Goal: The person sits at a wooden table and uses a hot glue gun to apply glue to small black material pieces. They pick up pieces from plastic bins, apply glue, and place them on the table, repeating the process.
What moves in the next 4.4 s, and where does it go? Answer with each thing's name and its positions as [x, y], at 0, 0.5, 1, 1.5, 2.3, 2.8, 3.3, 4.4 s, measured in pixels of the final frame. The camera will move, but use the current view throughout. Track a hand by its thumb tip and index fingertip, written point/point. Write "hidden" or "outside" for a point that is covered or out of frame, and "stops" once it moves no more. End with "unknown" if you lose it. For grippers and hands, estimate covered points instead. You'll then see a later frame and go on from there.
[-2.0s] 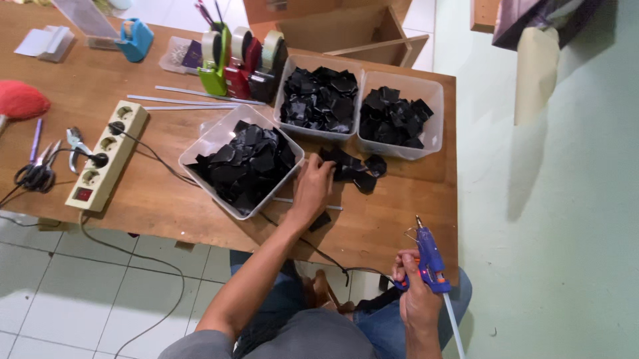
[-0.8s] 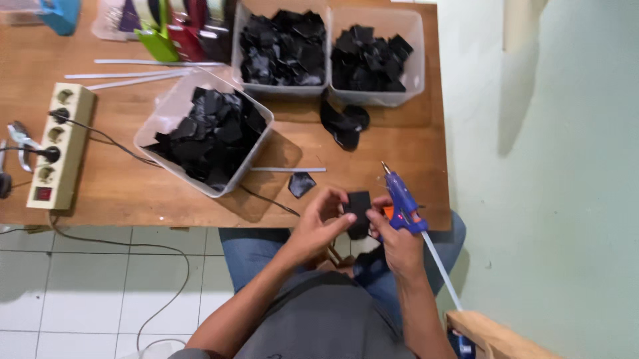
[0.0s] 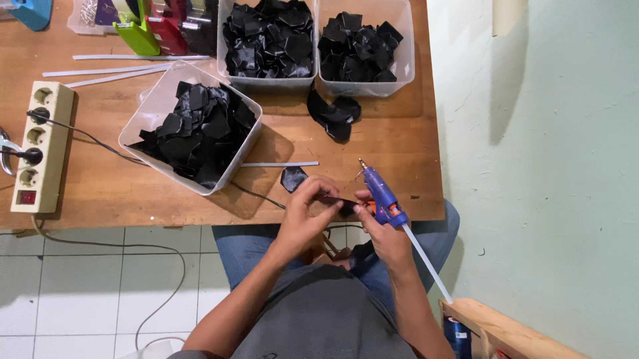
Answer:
blue hot glue gun: [381, 194] [383, 210] [373, 208] [382, 197] [384, 205] [377, 210] [370, 215] [377, 214]
black fabric piece: [343, 204] [315, 182] [320, 188] [335, 200] [340, 213] [336, 221] stops
left hand: [343, 206]/[338, 196] [323, 185]/[320, 181] [319, 186]/[319, 182] [360, 206]/[354, 202] [340, 202]/[341, 216] [333, 206]/[331, 222] [332, 209]/[331, 226] [341, 212]/[343, 219]
right hand: [354, 207]/[358, 193] [378, 218]/[365, 214] [362, 205]/[364, 218] [351, 208]/[358, 198] [355, 209]/[354, 202] [351, 215]/[346, 211] [344, 221]/[339, 217] [350, 220]/[348, 213]

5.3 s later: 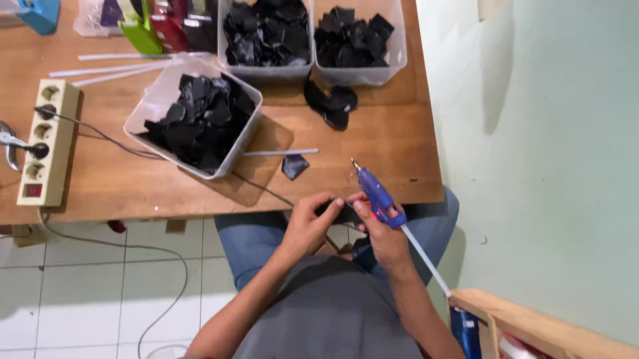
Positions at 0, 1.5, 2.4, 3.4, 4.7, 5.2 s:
black fabric piece: [344, 213] [333, 196] [346, 217] [345, 215] [337, 209] [339, 207]
left hand: [341, 200]/[341, 211] [327, 183]/[334, 173] [352, 199]/[356, 193] [348, 195]/[353, 202] [349, 187]/[349, 202] [352, 188]/[356, 202]
right hand: [355, 202]/[353, 198] [371, 212]/[374, 215] [355, 192]/[357, 186] [355, 191]/[353, 189] [352, 189]/[348, 186] [352, 188]/[348, 186]

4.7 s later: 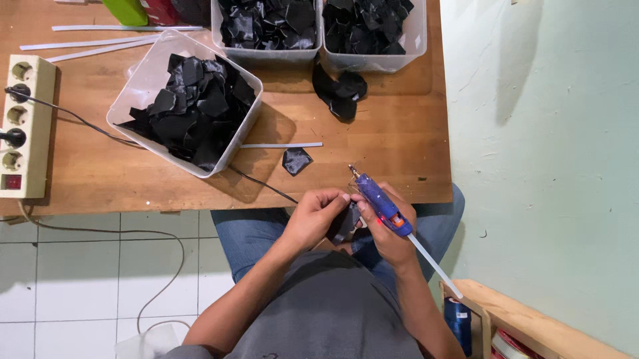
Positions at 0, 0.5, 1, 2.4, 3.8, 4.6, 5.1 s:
black fabric piece: [343, 221] [346, 220] [345, 221] [343, 214] [343, 216] [340, 217] [344, 207]
left hand: [357, 197]/[357, 216] [361, 200]/[365, 217] [356, 198]/[357, 216] [354, 191]/[359, 205] [351, 196]/[354, 210] [345, 198]/[350, 208] [351, 186]/[351, 200]
right hand: [360, 200]/[356, 196] [361, 199]/[356, 196] [363, 199]/[356, 197] [354, 207]/[348, 199] [360, 211]/[351, 204] [356, 211]/[347, 206] [360, 203]/[360, 193]

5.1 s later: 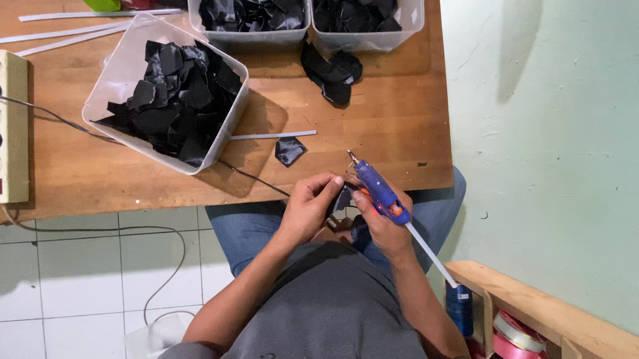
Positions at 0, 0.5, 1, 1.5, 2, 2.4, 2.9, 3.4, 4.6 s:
blue hot glue gun: [379, 189] [391, 179] [398, 179] [403, 183] [407, 185] [406, 202] [388, 204] [400, 183] [385, 203]
black fabric piece: [340, 199] [347, 202] [353, 207] [350, 204] [351, 207] [344, 195] [342, 195] [355, 210] [349, 212]
left hand: [347, 177]/[348, 192] [350, 184]/[355, 196] [350, 187]/[354, 195] [351, 181]/[361, 174] [349, 185]/[358, 177] [339, 179]/[346, 172] [335, 176]/[345, 169] [358, 190]/[366, 184] [355, 191]/[361, 199]
right hand: [357, 194]/[357, 183] [365, 181]/[361, 176] [370, 178]/[365, 174] [376, 182]/[369, 176] [380, 183]/[374, 177] [398, 206]/[383, 194] [378, 206]/[390, 213] [373, 184]/[372, 179] [365, 197]/[364, 193]

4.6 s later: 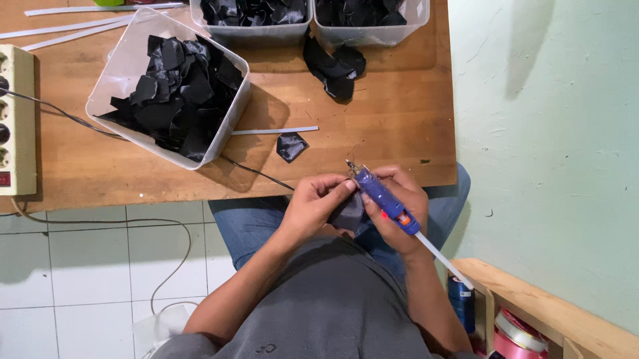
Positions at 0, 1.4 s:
blue hot glue gun: [383, 199] [378, 183]

